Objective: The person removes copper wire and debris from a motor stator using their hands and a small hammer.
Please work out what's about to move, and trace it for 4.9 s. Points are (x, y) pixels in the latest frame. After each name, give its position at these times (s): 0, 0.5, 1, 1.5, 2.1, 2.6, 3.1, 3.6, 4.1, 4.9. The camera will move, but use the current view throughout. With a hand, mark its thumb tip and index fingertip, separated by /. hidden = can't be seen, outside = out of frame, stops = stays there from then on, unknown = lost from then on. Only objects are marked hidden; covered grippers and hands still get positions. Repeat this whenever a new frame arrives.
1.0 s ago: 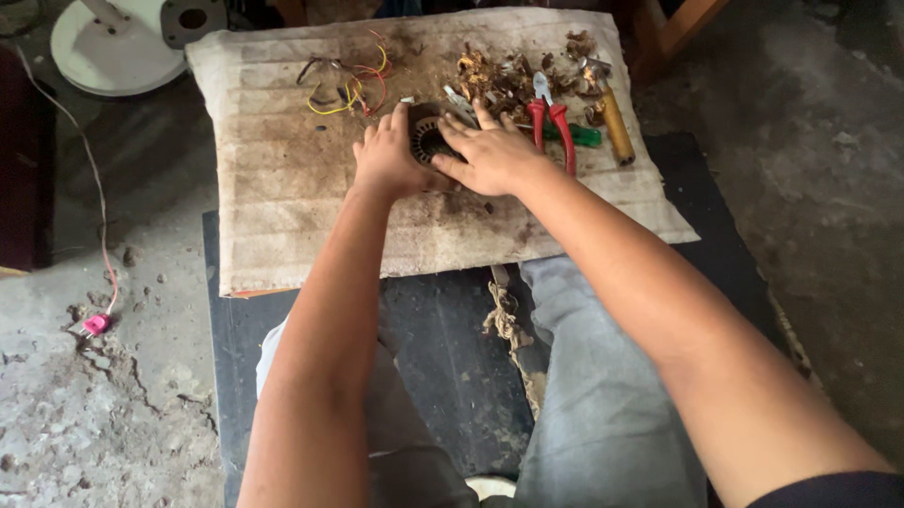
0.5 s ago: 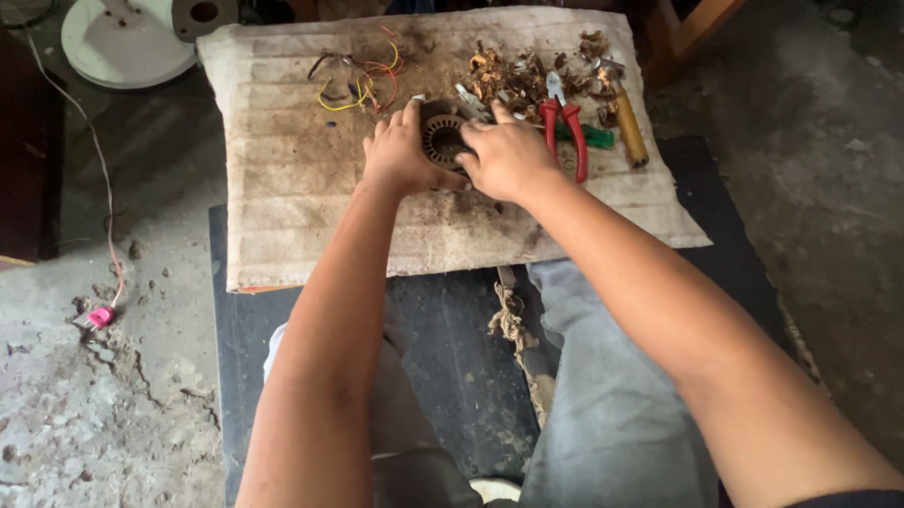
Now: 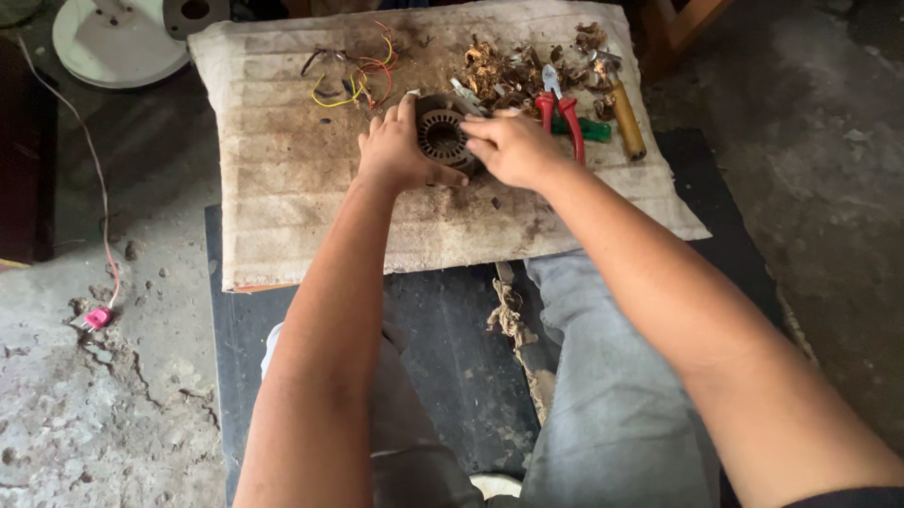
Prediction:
right hand: (468, 142)/(463, 120) (463, 142)/(464, 132) (459, 134)/(455, 109) (454, 132)/(455, 117) (461, 118)/(460, 105) (471, 131)/(470, 129) (455, 114)/(460, 105) (455, 117)/(459, 108) (456, 124)/(469, 120) (452, 106)/(464, 103)

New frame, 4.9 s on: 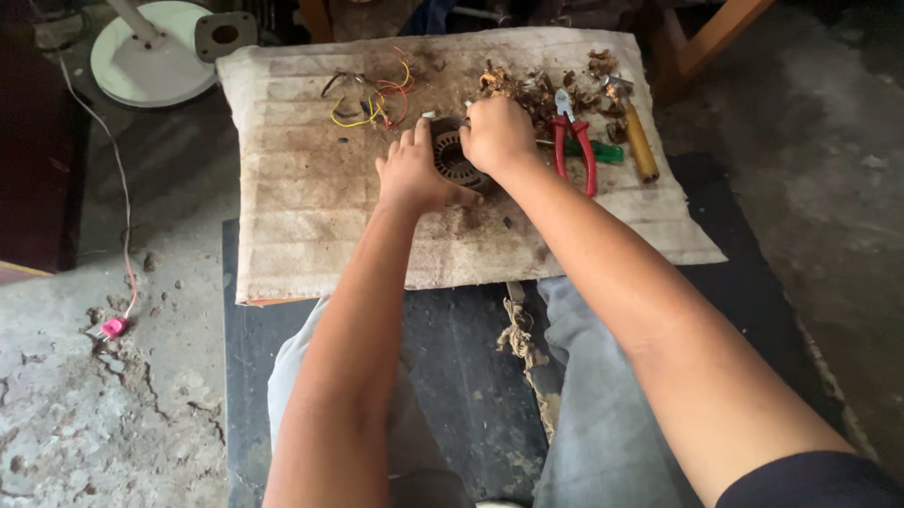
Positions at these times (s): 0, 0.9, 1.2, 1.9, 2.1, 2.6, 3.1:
small dark piece of sandpaper: hidden hidden (477, 130) (453, 132) (462, 130) (459, 133) (466, 145)
left hand: (472, 205)/(416, 115) (476, 202)/(407, 119) (480, 176)/(445, 102) (433, 118)/(434, 127) (438, 115)/(435, 120) (478, 200)/(431, 107) (477, 201)/(415, 115)
right hand: (464, 130)/(476, 127) (477, 161)/(474, 145) (481, 140)/(479, 110) (466, 149)/(465, 120) (458, 145)/(452, 117) (475, 158)/(463, 152) (468, 146)/(465, 140)

